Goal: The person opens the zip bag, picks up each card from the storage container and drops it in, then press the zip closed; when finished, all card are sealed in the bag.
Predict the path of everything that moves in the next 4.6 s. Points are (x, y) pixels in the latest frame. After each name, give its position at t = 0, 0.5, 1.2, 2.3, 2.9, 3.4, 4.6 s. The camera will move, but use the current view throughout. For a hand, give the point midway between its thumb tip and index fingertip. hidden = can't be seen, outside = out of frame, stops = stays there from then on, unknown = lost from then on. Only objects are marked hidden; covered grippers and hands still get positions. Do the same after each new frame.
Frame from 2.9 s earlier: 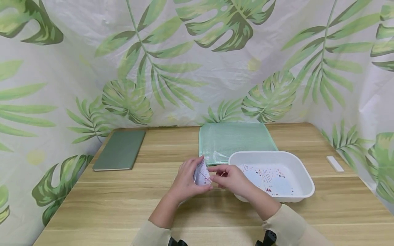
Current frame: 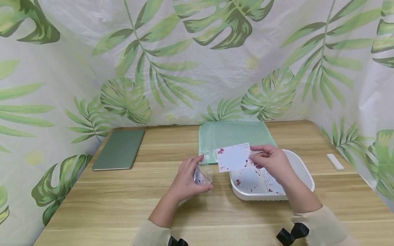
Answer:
white patterned card: (234, 157) (223, 164) (223, 162) (214, 169) (204, 173) (202, 177) hidden
right hand: (242, 152) (230, 156) (231, 155) (218, 162) (203, 169) (197, 172) (244, 168)

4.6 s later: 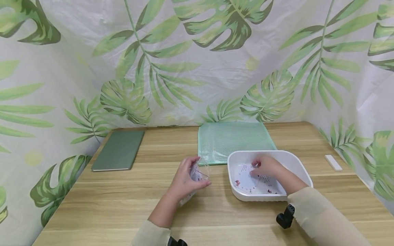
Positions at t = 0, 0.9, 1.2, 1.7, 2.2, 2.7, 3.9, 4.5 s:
white patterned card: (246, 178) (248, 178) (251, 171) (240, 156) (221, 161) (221, 163) (215, 166) (206, 169)
right hand: (243, 169) (248, 169) (251, 163) (249, 150) (230, 157) (230, 158) (218, 164) (206, 170)

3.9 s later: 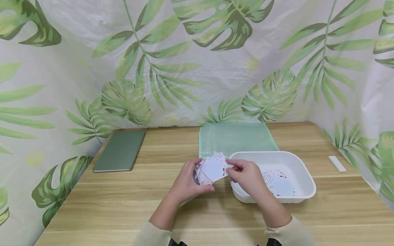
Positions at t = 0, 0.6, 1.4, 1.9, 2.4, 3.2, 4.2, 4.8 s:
white patterned card: (213, 169) (204, 173) hidden hidden hidden hidden hidden hidden
white patterned card: (280, 185) (280, 185) (280, 185) (280, 185) (275, 185) (275, 186) (270, 175) (250, 159)
right hand: (219, 165) (206, 172) (217, 166) (250, 164) (261, 175) (260, 177) (260, 160) (255, 149)

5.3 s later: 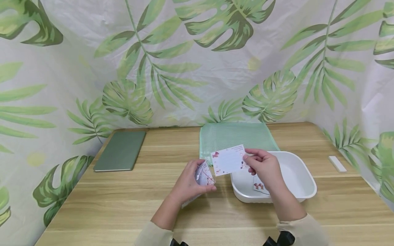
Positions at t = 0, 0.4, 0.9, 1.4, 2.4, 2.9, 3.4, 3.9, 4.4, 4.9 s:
white patterned card: (229, 161) (225, 167) (224, 168) (214, 171) (205, 176) hidden hidden hidden hidden hidden
white patterned card: (259, 182) (259, 182) (259, 182) (259, 182) (259, 182) (259, 182) (259, 182) (264, 178) (266, 179) (260, 156)
right hand: (237, 154) (232, 159) (230, 160) (218, 165) (203, 173) (213, 166) (252, 162) (255, 172) (261, 167) (264, 152)

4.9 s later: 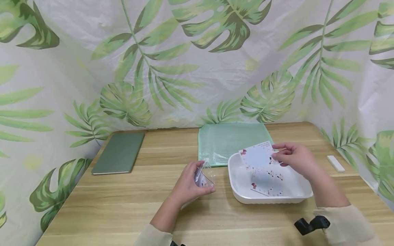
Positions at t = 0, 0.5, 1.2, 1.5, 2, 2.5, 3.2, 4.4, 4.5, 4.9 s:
white patterned card: (257, 156) (228, 163) (226, 170) (218, 171) (210, 175) (204, 177) hidden hidden hidden hidden
right hand: (263, 152) (237, 158) (233, 162) (225, 164) (214, 168) (203, 174) (208, 170) (255, 172) (256, 172) (259, 165)

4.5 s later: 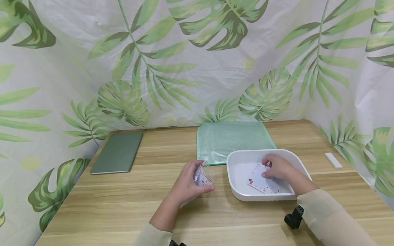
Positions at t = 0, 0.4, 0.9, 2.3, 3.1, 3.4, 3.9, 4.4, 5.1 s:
white patterned card: (262, 180) (261, 175) (254, 162) (224, 168) (210, 172) (204, 174) (201, 176) hidden hidden
right hand: (254, 170) (257, 163) (254, 151) (232, 161) (215, 165) (208, 169) (199, 173) (229, 160) (265, 174)

